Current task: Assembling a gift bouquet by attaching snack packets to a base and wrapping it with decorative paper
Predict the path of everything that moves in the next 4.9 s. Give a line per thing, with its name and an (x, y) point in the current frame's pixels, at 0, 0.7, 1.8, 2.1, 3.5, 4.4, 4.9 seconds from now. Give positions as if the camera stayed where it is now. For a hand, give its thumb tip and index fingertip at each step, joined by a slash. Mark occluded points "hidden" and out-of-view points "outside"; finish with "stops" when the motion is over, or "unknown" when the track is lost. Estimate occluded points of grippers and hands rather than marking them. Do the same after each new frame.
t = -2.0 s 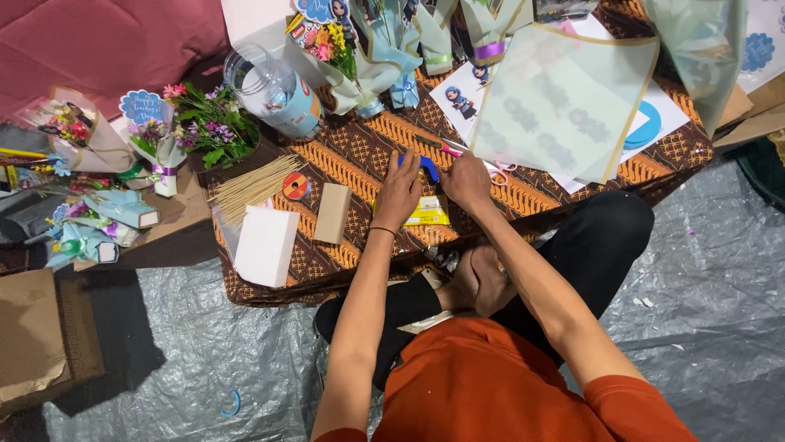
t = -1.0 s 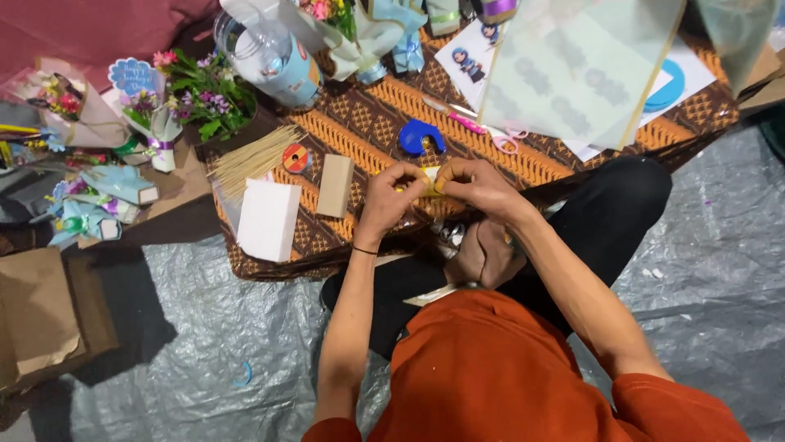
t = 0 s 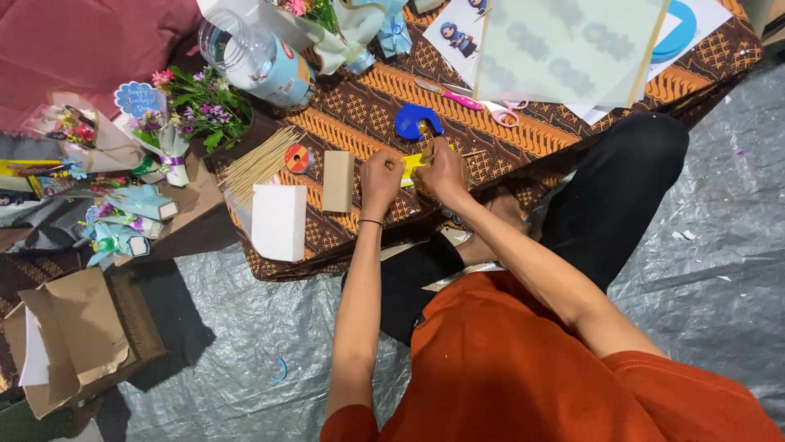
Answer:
yellow snack packet on a skewer: (410, 169) (415, 170) (418, 168) (414, 169) (416, 175) (415, 146) (403, 154)
left hand: (398, 164)/(399, 167) (395, 162)/(398, 167) (399, 166)/(386, 174) (394, 168)/(378, 178) (384, 180)/(374, 172) (422, 169)/(415, 153) (415, 168)/(413, 160)
right hand: (417, 173)/(425, 160) (415, 169)/(425, 160) (417, 170)/(435, 177) (424, 172)/(442, 178) (464, 166)/(464, 161) (443, 198)/(443, 192) (436, 200)/(436, 197)

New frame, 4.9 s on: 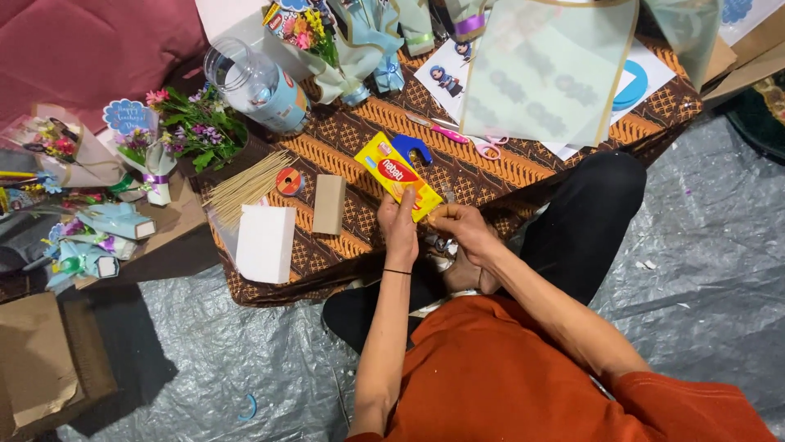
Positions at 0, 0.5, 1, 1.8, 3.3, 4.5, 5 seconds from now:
yellow snack packet on a skewer: (399, 177) (397, 179) (416, 183) (422, 215) (412, 256) (400, 204) (378, 184)
left hand: (410, 190)/(407, 183) (418, 196)/(413, 190) (431, 204)/(430, 201) (414, 190)/(413, 192) (397, 219)/(402, 222) (413, 231)/(417, 228) (385, 207)/(387, 205)
right hand: (430, 220)/(430, 217) (426, 223)/(426, 218) (430, 209)/(430, 198) (422, 228)/(425, 219) (417, 253)/(422, 246) (413, 218)/(417, 212) (463, 206)/(461, 203)

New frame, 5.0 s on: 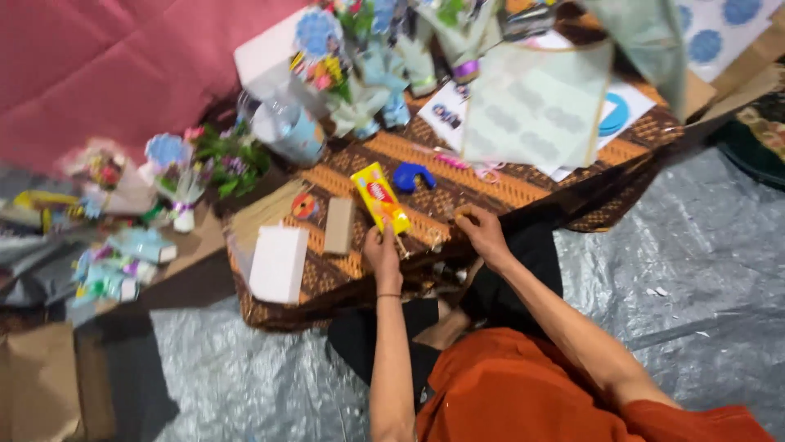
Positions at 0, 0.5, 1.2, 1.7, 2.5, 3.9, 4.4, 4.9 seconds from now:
yellow snack packet on a skewer: (380, 199) (438, 167) (476, 115) (473, 119) (463, 118) stops
blue tape dispenser: (412, 177) (412, 177) (412, 177) (426, 170) (354, 183) (343, 176) stops
translucent gold-edged wrapping sheet: (537, 106) (537, 106) (537, 106) (537, 106) (548, 105) (533, 42) (523, 107) (545, 131)
translucent gold-edged wrapping sheet: hidden hidden hidden hidden hidden hidden (492, 138) (528, 147)
left hand: (387, 223)/(388, 224) (447, 193)/(448, 191) (438, 188)/(440, 183) (452, 177)/(417, 151) (374, 194)/(363, 173) (413, 189)/(401, 172) (460, 172)/(477, 170) (487, 175)/(488, 185)
right hand: (456, 220)/(454, 218) (462, 224)/(456, 220) (483, 175)/(480, 172) (490, 163)/(489, 166) (584, 151)/(614, 146) outside (612, 97)/(622, 86) (630, 97)/(634, 90)

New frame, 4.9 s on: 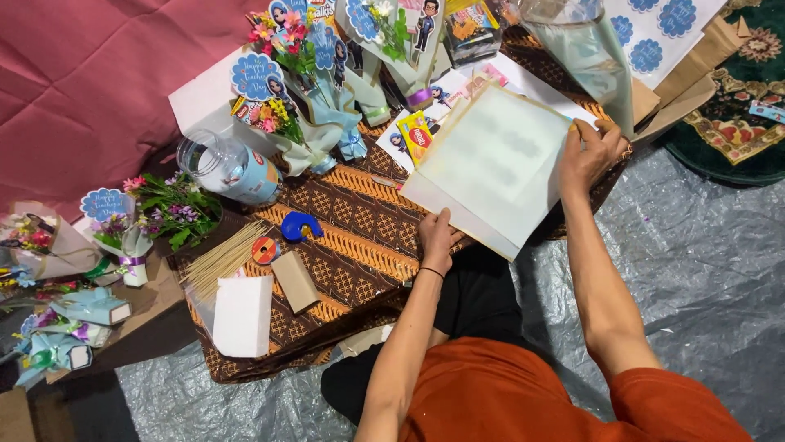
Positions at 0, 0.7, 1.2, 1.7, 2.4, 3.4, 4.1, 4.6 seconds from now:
blue tape dispenser: (299, 225) (299, 225) (280, 233) stops
translucent gold-edged wrapping sheet: (497, 166) (501, 136) (432, 160) (369, 236) (369, 245) (367, 241) (363, 244) (358, 237)
translucent gold-edged wrapping sheet: (482, 180) (476, 186) (475, 172) (474, 162) stops
left hand: (446, 209)/(448, 217) (384, 217)/(388, 208) (335, 239)/(311, 231) (287, 264)/(306, 244) (393, 312)/(366, 265) (371, 296)/(372, 293) (369, 302)/(370, 293) (370, 286)/(367, 286)
right hand: (572, 128)/(574, 122) (572, 87)/(567, 68) (506, 98)/(501, 90) (429, 190)/(426, 186) (423, 195)/(421, 193) (417, 215)/(418, 200) (385, 225)/(387, 197) (377, 216)/(388, 189)

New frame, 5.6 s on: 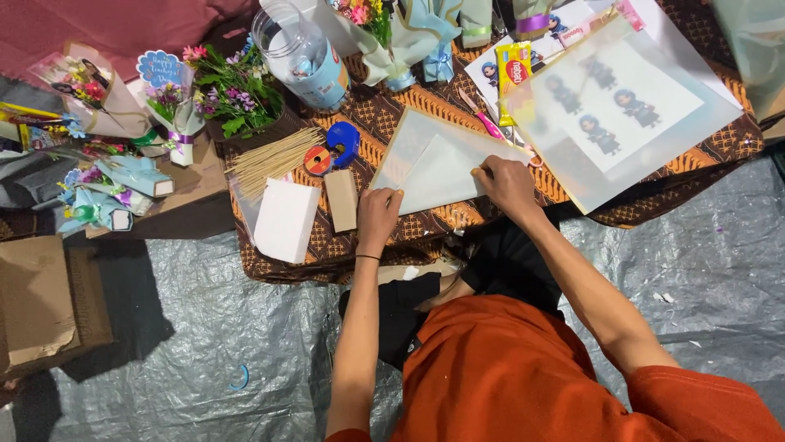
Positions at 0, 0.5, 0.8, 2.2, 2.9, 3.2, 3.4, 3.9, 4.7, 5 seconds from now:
translucent gold-edged wrapping sheet: (437, 163) (436, 161) (433, 162) (432, 160) (428, 160) (433, 161) (431, 162) (428, 165) (418, 163) (421, 165)
tan foam block: (342, 200) (342, 200) (342, 200) (342, 200) (342, 200) (342, 197) (335, 202) (425, 185) (429, 182) (430, 189)
left hand: (400, 189)/(397, 205) (397, 193)/(395, 198) (395, 194)/(393, 197) (435, 205)/(434, 193) (433, 207)/(435, 193) (372, 200)/(335, 188) (356, 214)/(320, 206) (439, 195)/(410, 179) (439, 203)/(423, 182) (447, 214)/(420, 189)
right hand: (480, 171)/(484, 172) (488, 169)/(491, 166) (484, 161)/(484, 155) (470, 204)/(484, 189) (441, 192)/(452, 189) (448, 191)/(457, 194) (450, 191)/(457, 195) (443, 195)/(456, 194) (444, 189)/(451, 195) (451, 189)/(457, 195)

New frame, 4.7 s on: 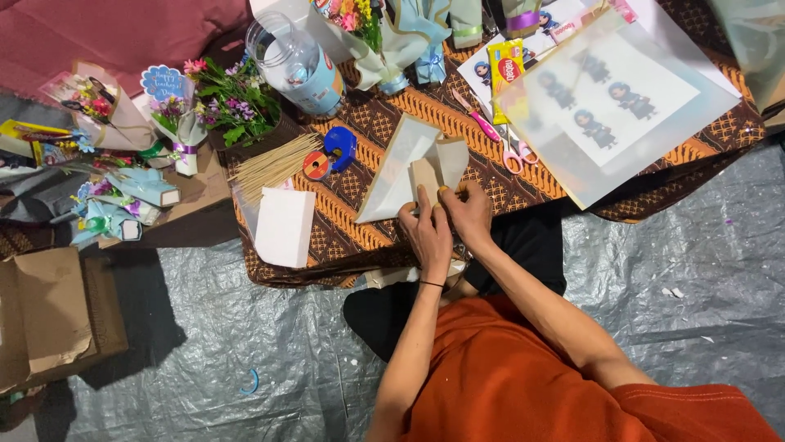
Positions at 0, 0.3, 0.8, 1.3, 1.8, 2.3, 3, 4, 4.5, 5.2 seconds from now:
translucent gold-edged wrapping sheet: (417, 167) (420, 169) (425, 168) (425, 165) (425, 166) (426, 175) (428, 165) (430, 171) (435, 174) (425, 184)
tan foam block: (426, 185) (427, 192) (431, 200) (434, 201) (436, 202) (445, 214) (445, 203) (461, 198) (482, 129) (438, 160)
left hand: (438, 206)/(422, 186) (447, 217)/(419, 193) (446, 217)/(423, 201) (452, 215)/(421, 193) (452, 216)/(421, 193) (453, 208)/(426, 184) (437, 184)/(426, 174) (408, 182)/(405, 186) (425, 226)/(414, 221) (421, 216)/(418, 221)
right hand: (444, 192)/(452, 197) (450, 191)/(458, 198) (460, 182)/(468, 193) (468, 170)/(488, 156) (481, 180)/(480, 181) (476, 194)/(499, 168) (440, 238)/(455, 194) (467, 231)/(483, 190) (505, 162)/(501, 111) (452, 180)/(455, 144)

